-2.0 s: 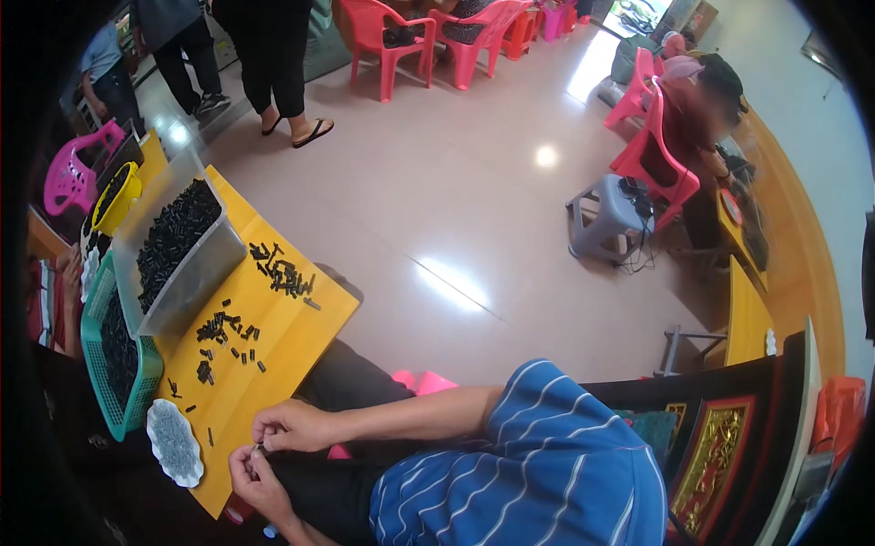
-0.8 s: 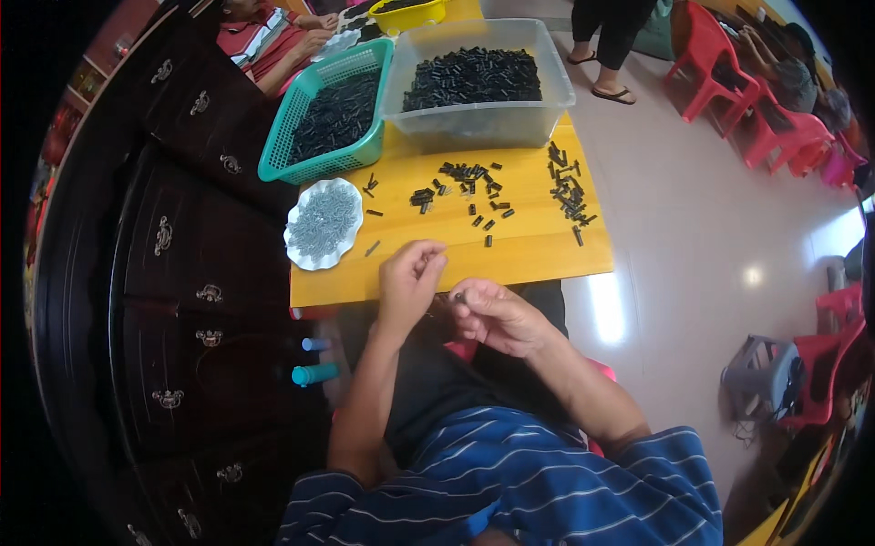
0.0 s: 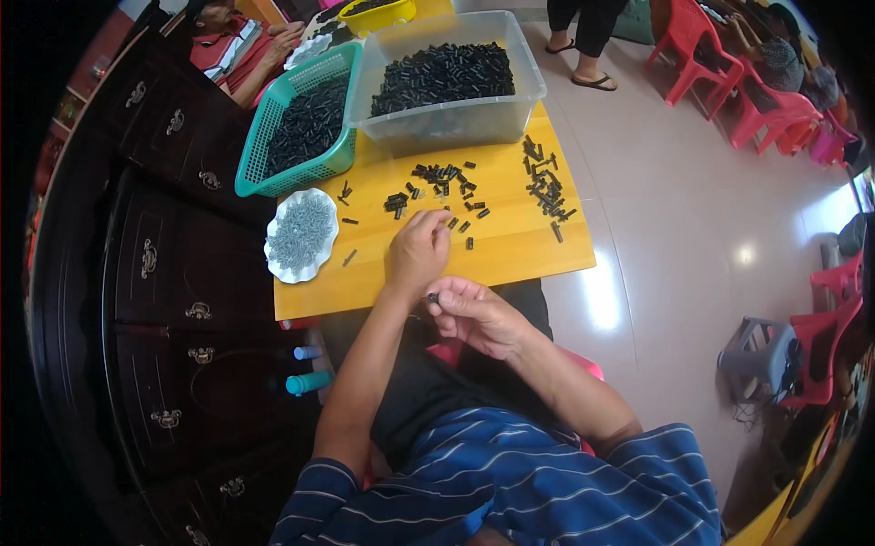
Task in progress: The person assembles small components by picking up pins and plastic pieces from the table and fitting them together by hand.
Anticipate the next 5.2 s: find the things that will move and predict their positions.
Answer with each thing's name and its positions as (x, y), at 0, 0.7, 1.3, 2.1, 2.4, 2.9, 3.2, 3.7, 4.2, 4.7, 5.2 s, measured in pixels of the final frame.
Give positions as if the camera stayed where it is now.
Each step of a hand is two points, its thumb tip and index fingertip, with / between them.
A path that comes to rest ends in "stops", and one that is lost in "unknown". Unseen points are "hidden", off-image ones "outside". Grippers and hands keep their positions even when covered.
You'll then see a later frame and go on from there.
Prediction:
small black plastic piece: (433, 298) (440, 290) (426, 293) (401, 283) (404, 280) (417, 294) (425, 303) (427, 296) (426, 305) (421, 301) (417, 314)
left hand: (446, 225)/(447, 214) (471, 207)/(472, 203) (395, 223)/(396, 214) (380, 270)/(381, 263) (387, 267)/(386, 258) (418, 290)/(420, 283) (409, 301)/(409, 290) (415, 296)/(416, 289) (411, 300)/(414, 291) (413, 290)/(419, 289) (404, 301)/(407, 299)
right hand: (446, 291)/(432, 290) (454, 284)/(441, 283) (441, 286)/(427, 282) (423, 282)/(418, 285) (424, 282)/(421, 283) (447, 290)/(436, 286) (438, 295)/(430, 295) (437, 294)/(437, 293) (437, 298)/(433, 299) (432, 296)/(425, 303) (425, 304)/(418, 315)

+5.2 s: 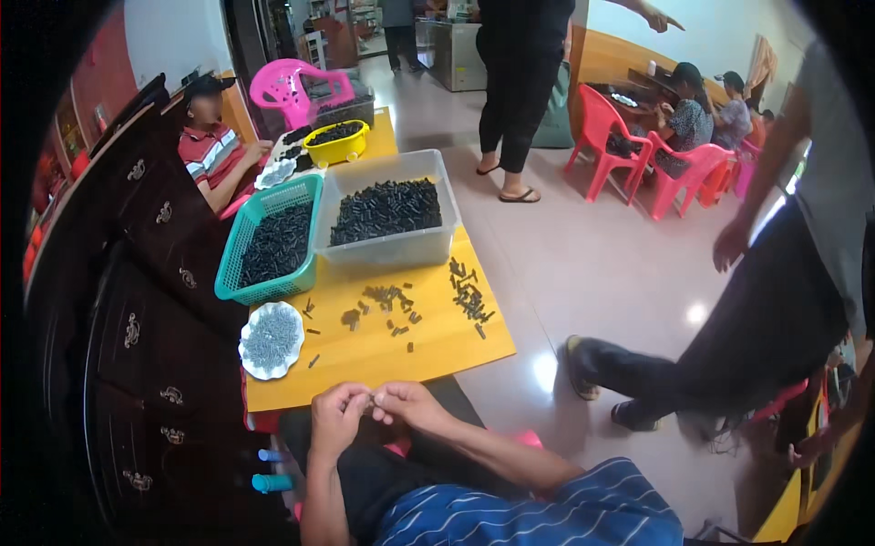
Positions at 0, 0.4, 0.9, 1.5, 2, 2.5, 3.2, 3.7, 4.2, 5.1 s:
left hand: (360, 390)/(363, 389) (363, 399)/(365, 391) (379, 391)/(373, 370) (381, 388)/(376, 376) (381, 392)/(378, 377) (369, 393)/(372, 393) (356, 398)/(358, 400) (326, 338)/(321, 319) (365, 331)/(361, 321) (343, 338)/(343, 337)
right hand: (377, 393)/(373, 402) (376, 394)/(371, 402) (385, 379)/(377, 385) (391, 377)/(378, 384) (386, 380)/(376, 389) (382, 392)/(378, 408) (377, 416)/(385, 423) (377, 425)/(382, 421) (382, 426)/(384, 422) (399, 381)/(401, 380)

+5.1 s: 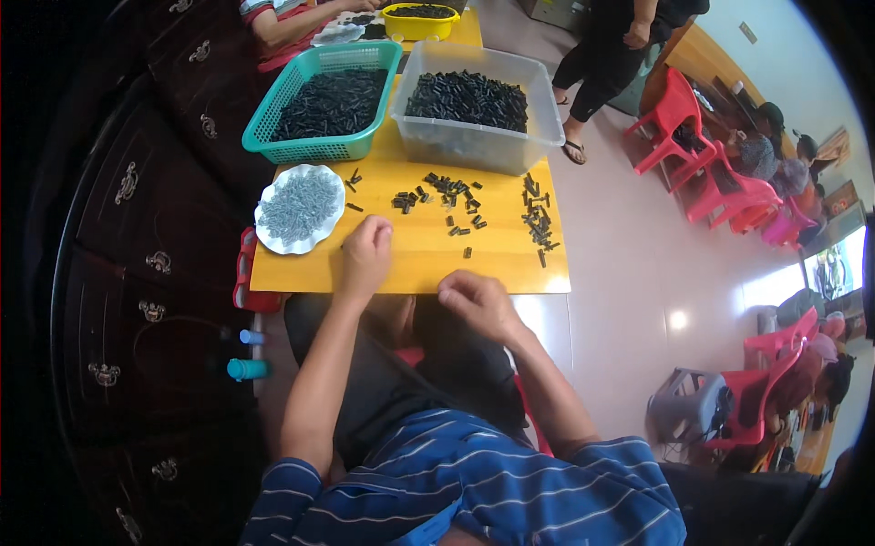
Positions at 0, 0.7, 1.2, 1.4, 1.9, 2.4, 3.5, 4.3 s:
small black plastic piece: (468, 253) (455, 269) (445, 281) (446, 290) (453, 315) (452, 307) (457, 302) hidden
left hand: (387, 226)/(387, 225) (385, 237)/(384, 232) (435, 271)/(439, 262) (439, 284)/(442, 274) (447, 315)/(450, 301) (398, 257)/(397, 247) (452, 231)/(451, 225) (435, 231)/(436, 227)
right hand: (445, 290)/(446, 289) (468, 248)/(478, 243) (448, 282)/(447, 276) (452, 288)/(451, 283) (457, 312)/(454, 312) (457, 305)/(447, 298) (462, 304)/(451, 296) (452, 304)/(440, 297)

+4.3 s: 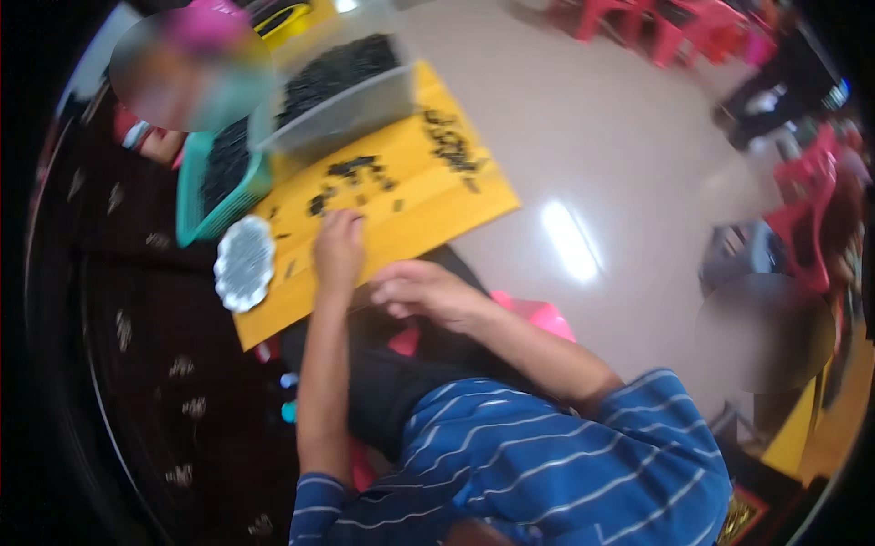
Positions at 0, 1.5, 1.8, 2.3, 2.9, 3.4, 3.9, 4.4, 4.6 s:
small black plastic piece: hidden hidden (359, 283) (354, 287) (360, 293) (363, 309) (362, 312) (368, 309) (369, 308)
left hand: (355, 218)/(355, 213) (374, 182)/(373, 165) (372, 178)/(376, 166) (364, 171)/(366, 165) (325, 290)/(325, 283) (353, 311)/(352, 304) (352, 311)/(353, 306) (360, 313)/(362, 306) (358, 316)/(360, 310)
right hand: (383, 285)/(375, 282) (378, 285)/(369, 281) (369, 283)/(361, 279) (364, 290)/(356, 286) (370, 293)/(363, 290) (374, 311)/(368, 311) (371, 300)/(373, 308) (371, 304)/(375, 308) (369, 308)/(371, 311)

